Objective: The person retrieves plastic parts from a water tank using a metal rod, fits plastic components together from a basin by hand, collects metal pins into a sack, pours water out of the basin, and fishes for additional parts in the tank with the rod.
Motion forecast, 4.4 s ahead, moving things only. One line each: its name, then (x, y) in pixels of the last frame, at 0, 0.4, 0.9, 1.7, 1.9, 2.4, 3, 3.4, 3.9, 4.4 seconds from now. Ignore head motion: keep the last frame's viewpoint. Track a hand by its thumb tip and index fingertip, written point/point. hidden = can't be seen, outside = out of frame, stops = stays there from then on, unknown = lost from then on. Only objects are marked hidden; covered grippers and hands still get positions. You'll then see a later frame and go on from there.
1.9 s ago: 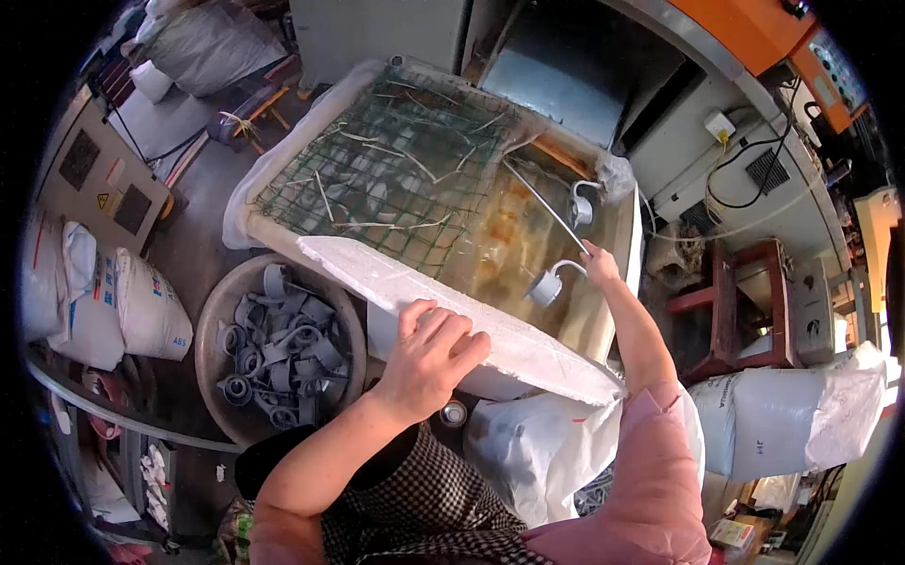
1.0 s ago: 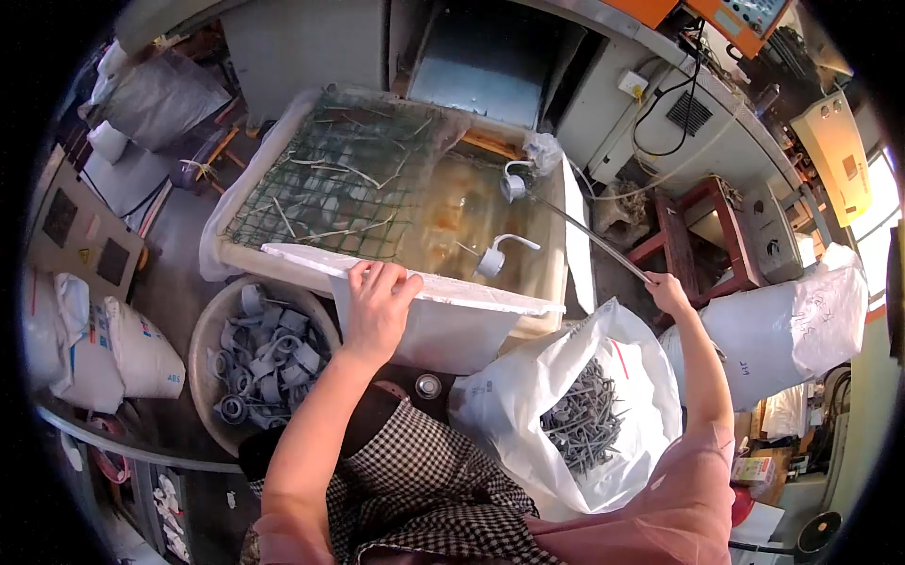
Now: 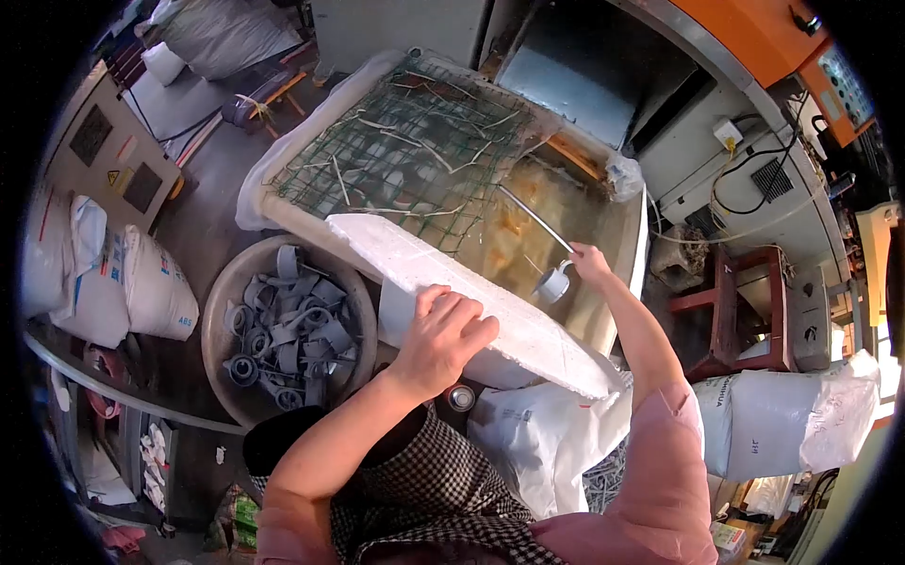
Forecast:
white foam board: (474, 311) (477, 319) (472, 323) (474, 321) (474, 322) (459, 328) (464, 334) (493, 338) (507, 267) (499, 259)
long metal rod: (549, 230) (664, 283) (738, 380) (678, 348) (636, 306) (554, 251) (594, 286) (612, 294) (678, 292) (602, 359)
gray plastic handled part: (553, 284) (553, 284) (570, 297) (532, 262) (503, 232) hidden hidden hidden hidden hidden
left hand: (478, 333)/(487, 327) (479, 341)/(492, 335) (485, 349)/(506, 342) (473, 350)/(489, 342) (473, 352)/(485, 345) (457, 358)/(468, 357) (477, 369)/(486, 368) (503, 341)/(515, 323) (407, 351)/(375, 295) (240, 425)/(222, 415)
right hand: (570, 256)/(570, 246) (703, 314)/(701, 304) (775, 400)/(771, 395) (711, 369)/(706, 365) (674, 330)/(671, 326) (593, 274)/(592, 270) (645, 310)/(643, 300) (655, 319)/(654, 312) (711, 323)/(708, 313) (661, 168)/(668, 138)

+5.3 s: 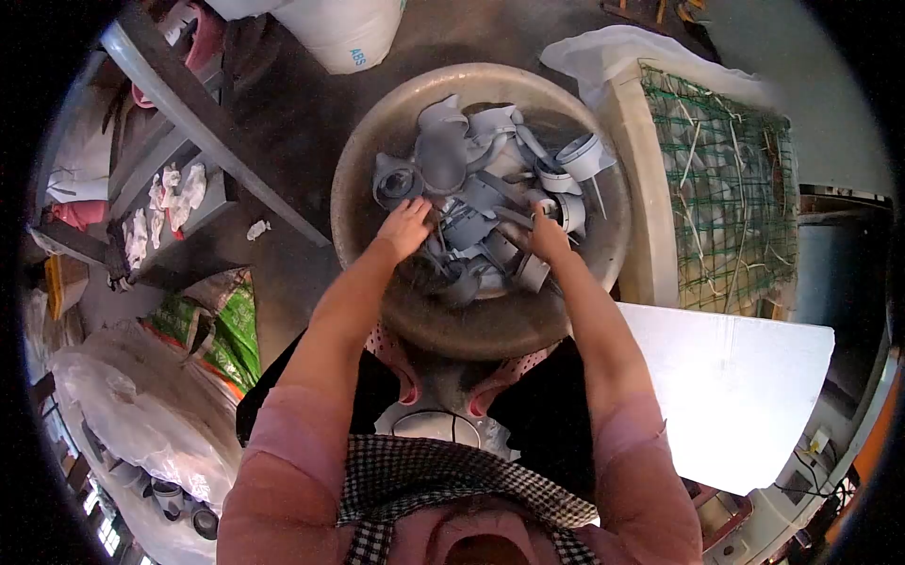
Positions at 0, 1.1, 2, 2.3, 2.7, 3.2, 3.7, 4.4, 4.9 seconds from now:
gray plastic handled part: (441, 158) (503, 280) (512, 324) (566, 346) (555, 338) (529, 329) (529, 328) (555, 329) (497, 314)
gray plastic handled part: (520, 247) (572, 314) (581, 333) (572, 447) (527, 447) (522, 455) (512, 447) (556, 420) (596, 374)
left hand: (423, 231)/(424, 224) (516, 453)/(512, 417) (532, 460)/(573, 410) (502, 476)/(528, 444) (483, 472)/(495, 441) (478, 472)/(490, 441) (466, 461)/(471, 433) (532, 425)/(527, 401) (555, 395)/(586, 381)
right hand: (529, 229)/(535, 205) (636, 329)/(617, 281) (607, 342)/(617, 284) (645, 308)/(641, 257) (590, 341)/(608, 294) (565, 318)/(570, 266) (555, 320)/(570, 270) (661, 278)/(685, 234) (594, 338)/(547, 344)

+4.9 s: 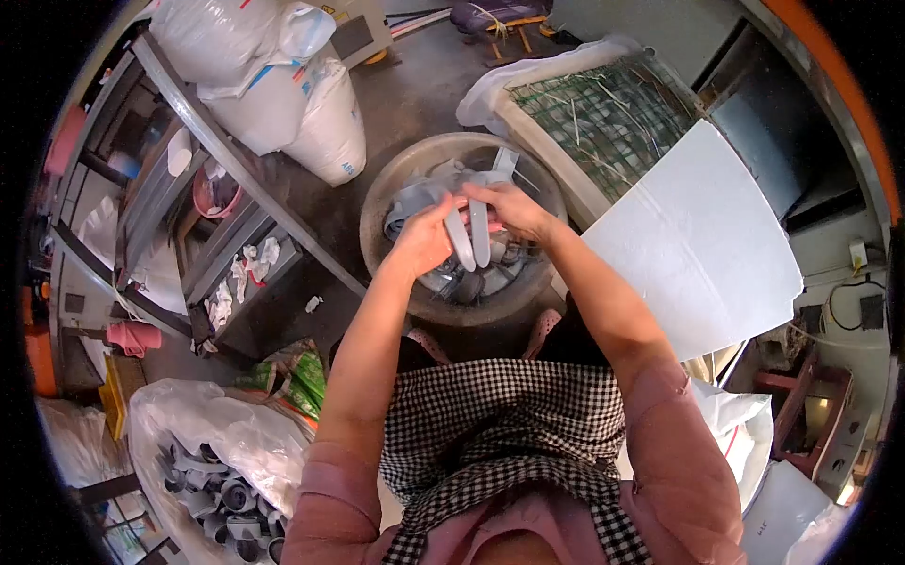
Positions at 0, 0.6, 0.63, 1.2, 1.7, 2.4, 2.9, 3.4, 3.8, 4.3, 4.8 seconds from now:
gray plastic handled part: (441, 209) (423, 202) (422, 203) (349, 241) (183, 389) hidden hidden hidden hidden hidden hidden
gray plastic handled part: (484, 198) (477, 179) (476, 180) (418, 192) (215, 342) hidden hidden hidden hidden hidden hidden
gray plastic handled part: hidden hidden hidden hidden hidden hidden hidden (456, 172) (398, 158) (409, 178) (440, 181)
gray plastic handled part: hidden hidden hidden hidden hidden hidden (489, 247) (487, 167) (475, 171) (474, 184) (491, 199)
left hand: (449, 192)/(482, 203) (432, 196)/(473, 197) (432, 197)/(472, 197) (372, 272)/(419, 217) (187, 420)/(206, 415) (381, 267)/(382, 247) (472, 214)/(472, 203) (451, 194)/(455, 192) (448, 197)/(443, 183) (475, 217)/(467, 197) (491, 234)/(483, 214)
right hand: (469, 181)/(465, 206) (463, 193)/(450, 197) (461, 194)/(448, 197) (408, 222)/(392, 228) (349, 389)/(328, 368) (490, 263)/(491, 242) (502, 251)/(500, 243) (504, 155)/(488, 156) (507, 152)/(490, 158) (479, 181)/(486, 166) (480, 194)/(494, 182)

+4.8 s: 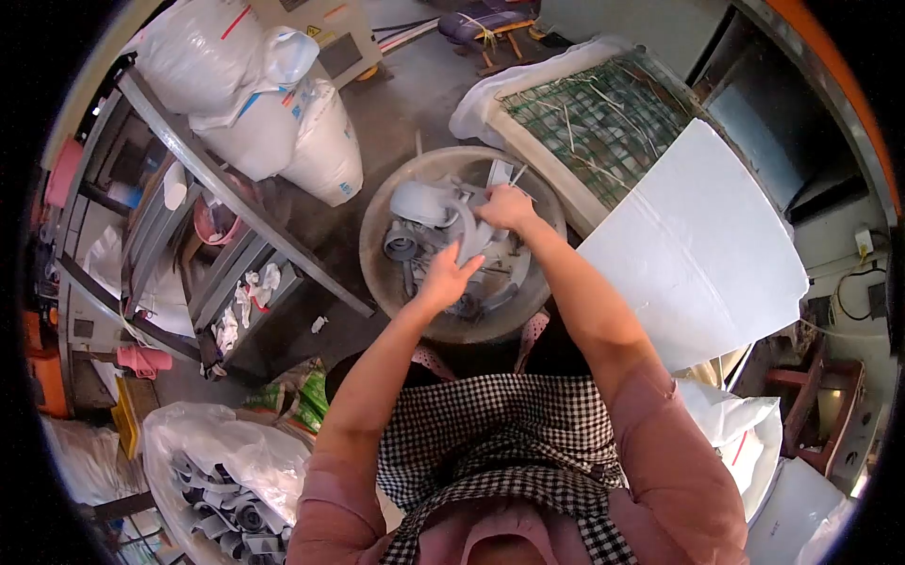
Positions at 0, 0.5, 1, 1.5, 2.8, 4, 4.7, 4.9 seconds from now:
gray plastic handled part: (427, 205) (437, 205) (461, 231) (460, 226) (386, 221) (391, 223) (383, 231) (341, 230)
gray plastic handled part: (481, 219) (488, 230) hidden hidden (427, 192) (440, 201) (427, 207) (400, 195)
gray plastic handled part: (499, 174) (499, 174) (499, 174) (499, 174) (498, 171) (496, 217) (474, 202) (471, 182)
left hand: (481, 255)/(473, 235) (490, 265)/(474, 246) (503, 268)/(495, 242) (501, 290)/(490, 270) (443, 236)/(441, 237) (481, 258)/(473, 238) (462, 235)/(455, 224) (417, 230)/(418, 223)
right hand: (470, 214)/(485, 200) (475, 223)/(485, 204) (451, 220)/(469, 181) (453, 247)/(474, 206) (515, 168)/(499, 145) (488, 203)/(492, 205) (468, 198)/(479, 212) (464, 184)/(449, 209)

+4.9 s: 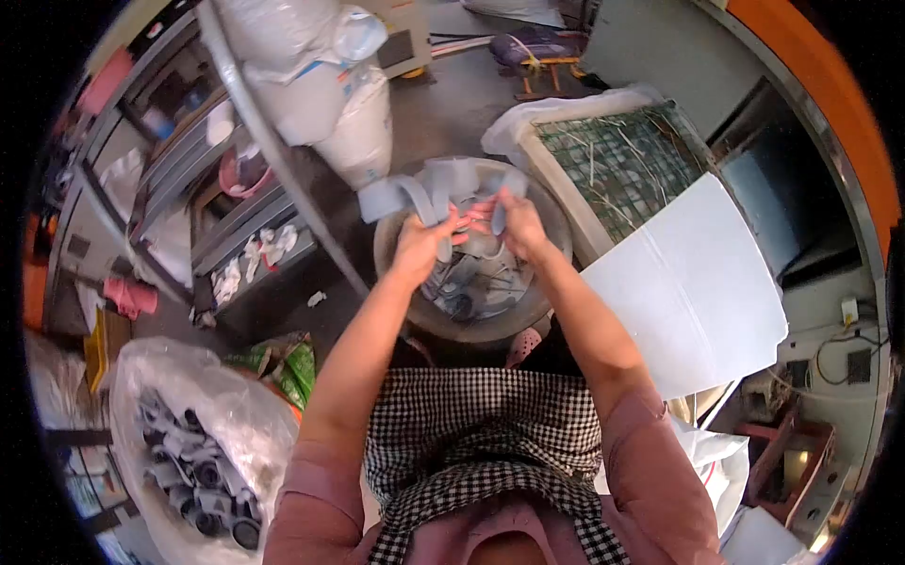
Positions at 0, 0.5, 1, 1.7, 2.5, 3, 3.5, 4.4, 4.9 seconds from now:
gray plastic handled part: (389, 199) (113, 473) hidden hidden hidden hidden hidden hidden hidden
gray plastic handled part: (450, 181) (110, 422) hidden hidden hidden hidden hidden hidden hidden
gray plastic handled part: (506, 188) (585, 227) (654, 231) hidden hidden hidden hidden hidden hidden
gray plastic handled part: hidden hidden hidden hidden (455, 287) (453, 236) (412, 189) (454, 194) (473, 241)
gray plastic handled part: hidden hidden hidden hidden (467, 245) (476, 215) (474, 209) (483, 204) (483, 197)
left hand: (458, 215)/(458, 210) (123, 439)/(124, 433) (169, 477)/(171, 493) (500, 299)/(494, 310) (449, 280)/(451, 283) (462, 223)/(473, 232) (470, 223)/(467, 213) (506, 259)/(486, 247) (498, 277)/(482, 261)
right hand: (501, 187)/(482, 207) (593, 232)/(586, 258) (667, 253)/(656, 275) (585, 180)/(579, 166) (491, 264)/(487, 254) (476, 226)/(466, 213) (500, 219)/(500, 183) (454, 222)/(468, 189) (475, 226)/(495, 201)

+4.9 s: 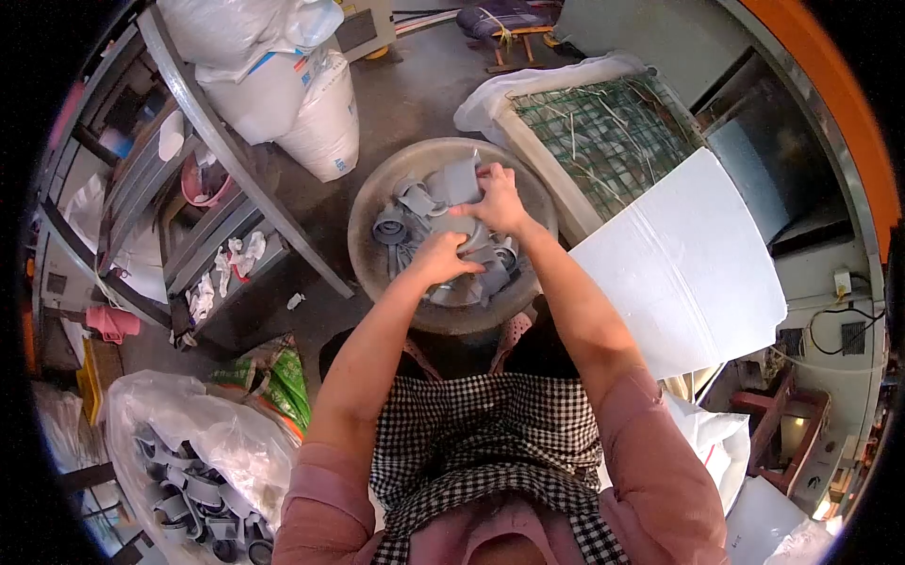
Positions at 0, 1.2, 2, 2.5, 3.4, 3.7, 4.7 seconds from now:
gray plastic handled part: (452, 233) (306, 206) (111, 477) hidden hidden hidden hidden
gray plastic handled part: (460, 184) (345, 196) (113, 422) hidden hidden hidden hidden
gray plastic handled part: (485, 200) (485, 200) (480, 187) (432, 219) (398, 161) (435, 205) (503, 256)
gray plastic handled part: hidden hidden hidden hidden (496, 197) (503, 202) (467, 211)
left hand: (483, 272)/(464, 254) (340, 210)/(336, 218) (124, 438)/(128, 435) (333, 304)/(392, 272) (413, 213)/(412, 189) (463, 267)/(467, 256) (491, 279)/(483, 257)
right hand: (453, 217)/(473, 187) (497, 243)/(492, 231) (485, 196)/(488, 193) (457, 234)/(455, 231) (534, 161)/(510, 183) (525, 162)/(501, 178) (460, 219)/(473, 211)

